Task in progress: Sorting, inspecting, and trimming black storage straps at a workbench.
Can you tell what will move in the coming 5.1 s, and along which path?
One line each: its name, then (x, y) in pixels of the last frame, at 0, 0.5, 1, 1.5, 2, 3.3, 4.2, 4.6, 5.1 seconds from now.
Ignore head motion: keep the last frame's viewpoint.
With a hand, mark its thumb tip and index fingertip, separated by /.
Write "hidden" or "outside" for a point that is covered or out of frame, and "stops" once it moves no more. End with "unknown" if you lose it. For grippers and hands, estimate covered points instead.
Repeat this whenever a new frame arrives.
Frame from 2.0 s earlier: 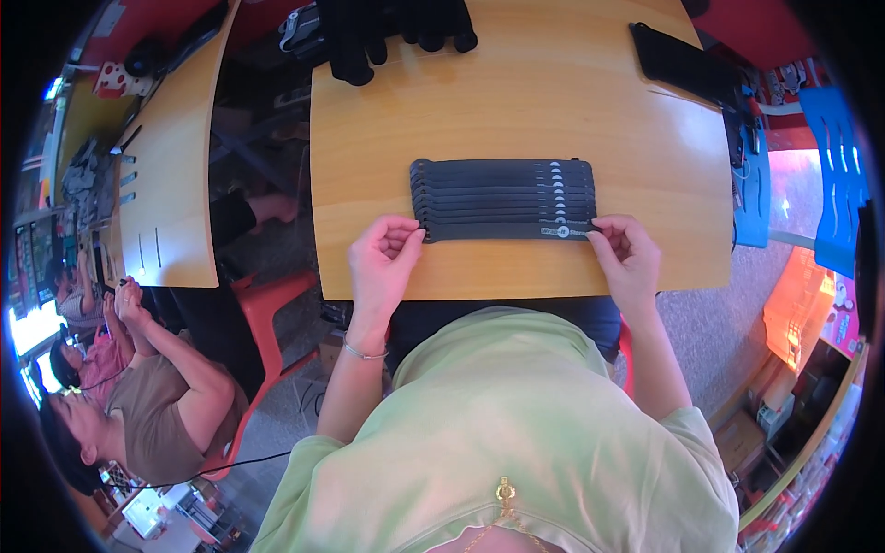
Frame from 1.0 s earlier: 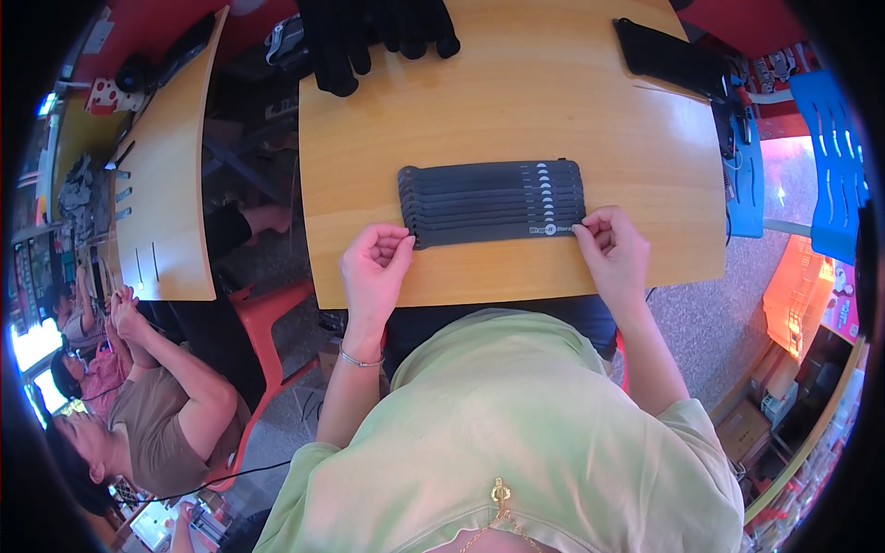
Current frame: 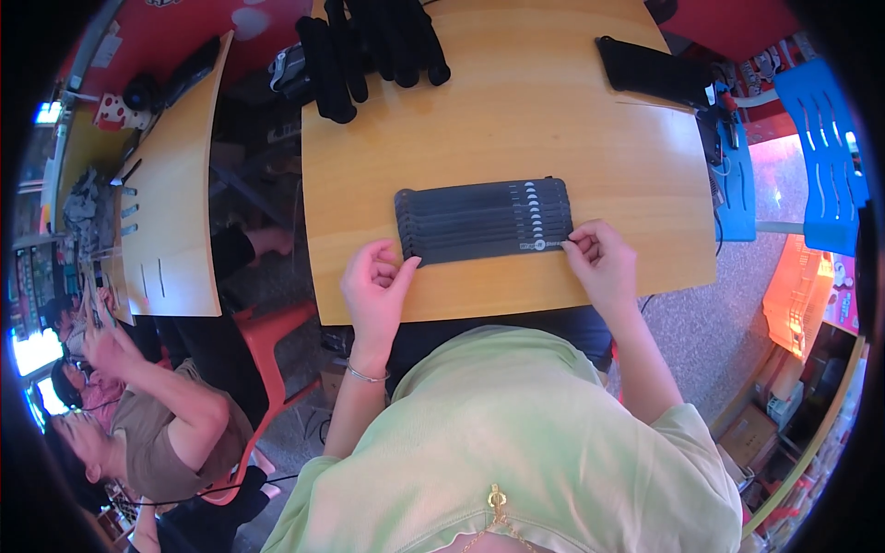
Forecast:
sheet of overlapping black straps: (484, 220) (480, 222) (480, 222) (480, 222) (479, 224) (457, 279) (550, 185) (593, 166) (663, 68)
left hand: (412, 258)/(400, 246) (488, 237)/(469, 180) (464, 229)/(448, 177) (502, 243)/(490, 186) (489, 241)/(463, 185) (439, 253)/(392, 190) (443, 131)/(464, 157) (519, 137)/(527, 129) (616, 30)/(615, 37)
right hand: (574, 238)/(582, 233) (495, 236)/(500, 176) (469, 255)/(469, 188) (510, 243)/(515, 177) (563, 178)/(571, 174) (522, 310)/(540, 308) (648, 144)/(617, 159) (679, 132)/(662, 144) (725, 81)/(718, 77)

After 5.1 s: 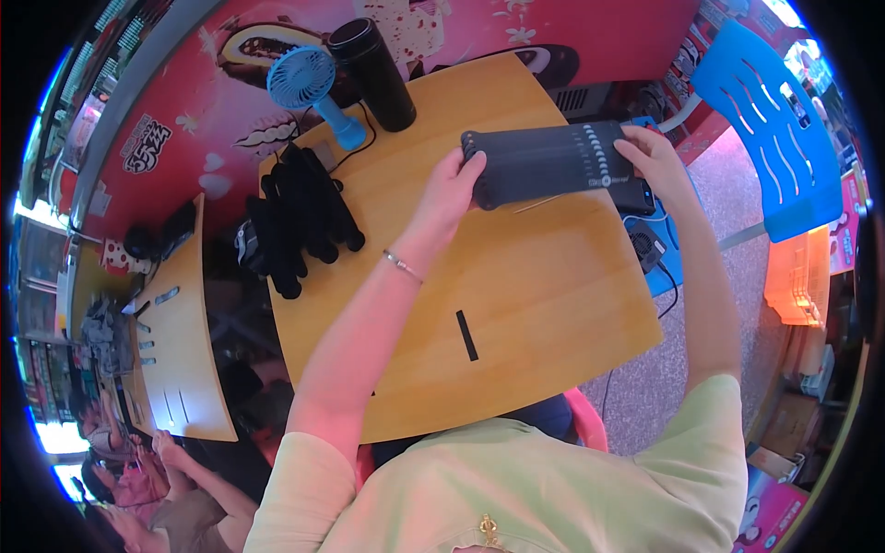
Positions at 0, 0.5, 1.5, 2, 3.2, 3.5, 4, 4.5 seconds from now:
left hand: (487, 153)/(493, 155) (504, 152)/(503, 154) (506, 158)/(497, 156) unknown
right hand: (619, 141)/(615, 136) (610, 129)/(613, 124) (609, 131)/(613, 124) (609, 132)/(612, 126) (622, 117)/(631, 104) (550, 140)/(543, 144) (322, 295)/(291, 267) (320, 292)/(282, 256)

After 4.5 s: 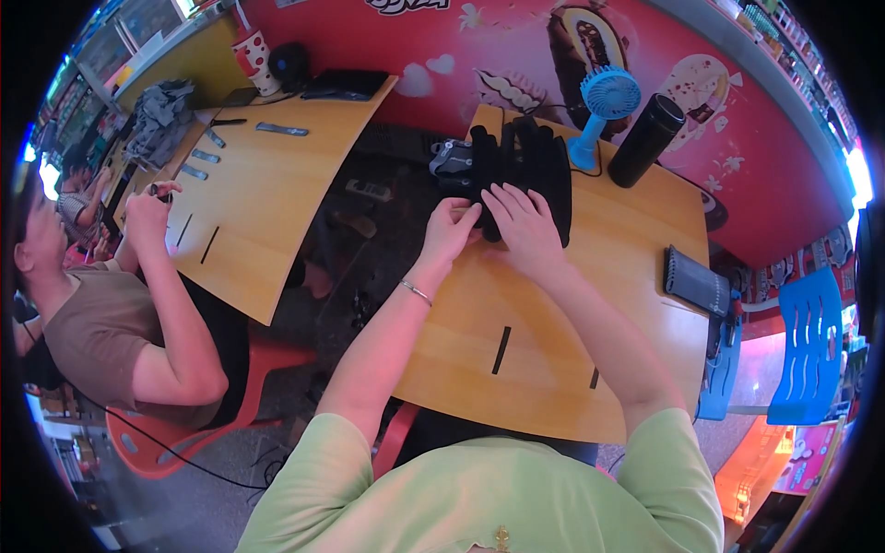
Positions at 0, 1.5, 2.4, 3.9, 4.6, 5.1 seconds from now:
stack of black straps: (485, 180) (478, 187) (479, 191) (506, 377) (467, 332) (479, 325)
thin wooden pick: (676, 302) (676, 302) (676, 302) (676, 302) (671, 322) (624, 340)
left hand: (482, 201)/(472, 198) (472, 156)/(482, 146) (461, 181)/(469, 170) (487, 358)/(525, 357) (478, 344)/(489, 310) (505, 345)/(515, 312)
right hand: (496, 248)/(495, 193) (497, 178)/(496, 148) (488, 187)/(481, 155) (535, 397)/(526, 380) (678, 328)/(678, 318) (620, 357)/(619, 346)

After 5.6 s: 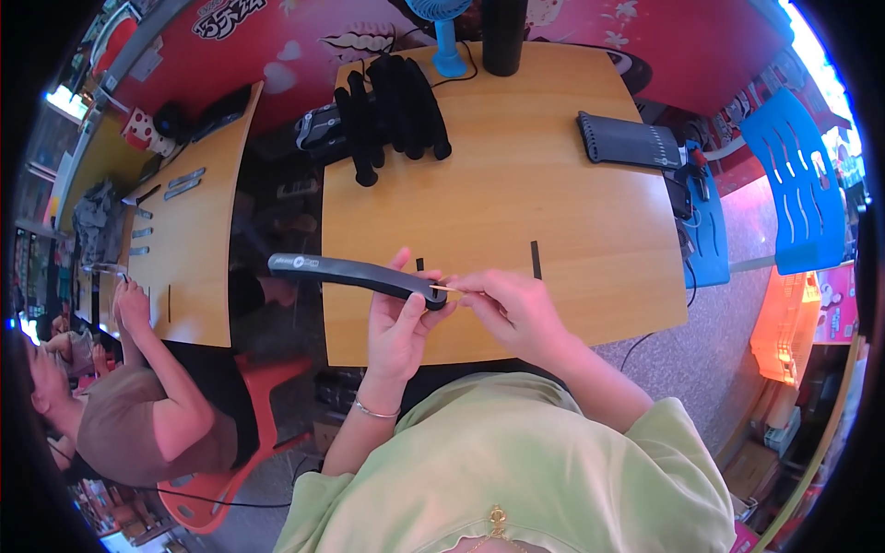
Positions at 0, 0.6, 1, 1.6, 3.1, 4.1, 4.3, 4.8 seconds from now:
stack of black straps: (361, 274) (348, 276) (342, 285) (333, 299) (381, 242) (444, 232) (468, 227) (424, 327)
black strap with white logo: hidden hidden hidden hidden hidden (438, 227) (468, 216) (601, 103)
thin wooden pick: (447, 289) (427, 290) (430, 290) (422, 288) (436, 294) (482, 300) (486, 303) (686, 74)
right hand: (476, 295)/(463, 275) (474, 296)/(458, 277) (477, 296)/(460, 278) (450, 291)/(436, 265) (453, 300)/(445, 272) (483, 290)/(485, 279) (495, 275)/(480, 264) (661, 74)/(643, 69)

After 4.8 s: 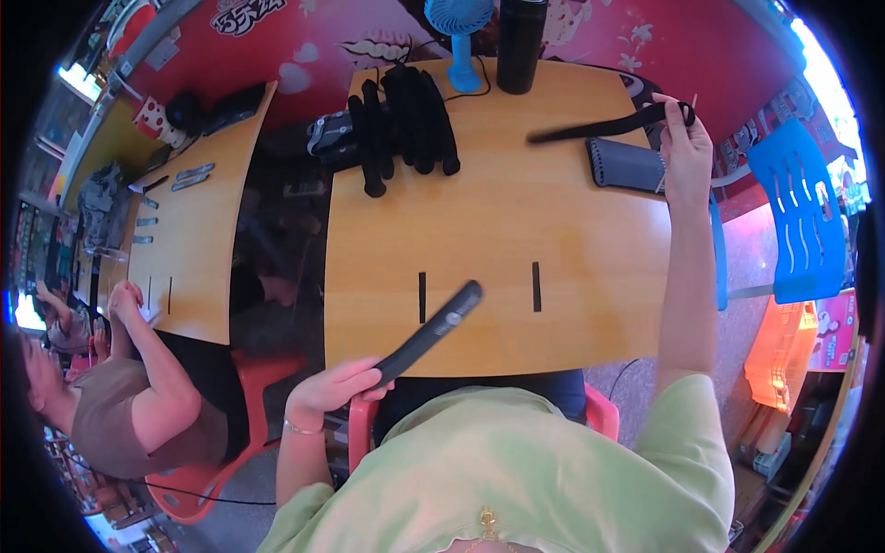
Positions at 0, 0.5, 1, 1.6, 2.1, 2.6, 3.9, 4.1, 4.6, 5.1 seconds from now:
stack of black straps: (422, 339) (415, 254) (407, 238) (388, 260) (375, 281) (382, 305) (456, 242) (482, 249) (500, 291) (481, 272)
black strap with white logo: (608, 127) (559, 189) (578, 185) stops
black strap with white logo: hidden hidden hidden hidden hidden hidden hidden (477, 245) (505, 275) (477, 255)
thin wooden pick: (694, 102) (573, 232) (544, 254) (491, 291) (482, 286) (476, 289) (499, 310) (498, 310) (494, 312) hidden
left hand: (384, 364)/(395, 378) (420, 310)/(444, 301) (453, 292)/(456, 260) (466, 282)/(452, 250) (468, 283)/(448, 256) (464, 286)/(444, 257) (483, 312)/(493, 298) (488, 329)/(497, 318) (481, 329)/(498, 305) (461, 296)/(484, 308)
right hand: (670, 101)/(652, 95) (576, 241)/(574, 215) (585, 234)/(587, 207) (503, 295)/(502, 281) (504, 296)/(495, 278) (483, 289)/(476, 268) (492, 310)/(486, 300) (514, 271)/(512, 269) (483, 311)/(482, 299) (484, 291)/(469, 282)

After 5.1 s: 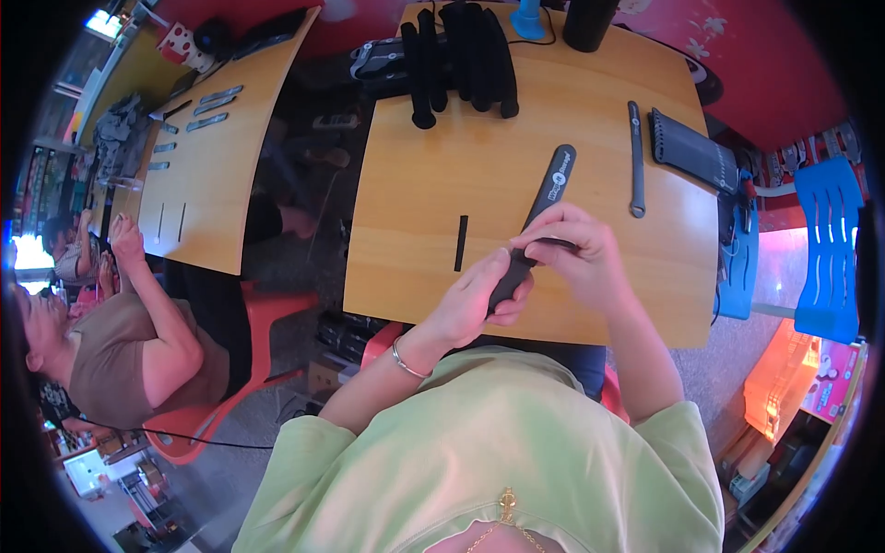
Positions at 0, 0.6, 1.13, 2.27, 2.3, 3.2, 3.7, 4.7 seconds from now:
stack of black straps: (534, 225) (504, 276) (479, 222) (470, 209) (469, 209) (442, 291) (488, 174) (549, 215)
black strap with white logo: (542, 205) (677, 63) (597, 141) (620, 153) stops
thin wooden pick: hidden hidden hidden (555, 277) (554, 275) (545, 267) (542, 252) hidden
left hand: (508, 248)/(531, 266) (481, 299)/(494, 317) (475, 250)/(501, 256) (523, 258)/(523, 225) (523, 258)/(522, 224) (534, 264)/(523, 230) (536, 242)/(533, 212) (540, 288)/(549, 275)
right hand: (535, 247)/(522, 235) (687, 43)/(680, 42) (605, 196)/(607, 172) (569, 283)/(568, 266) (567, 283)/(567, 267) (553, 269)/(552, 248) (551, 262)/(551, 247) (562, 265)/(561, 251)

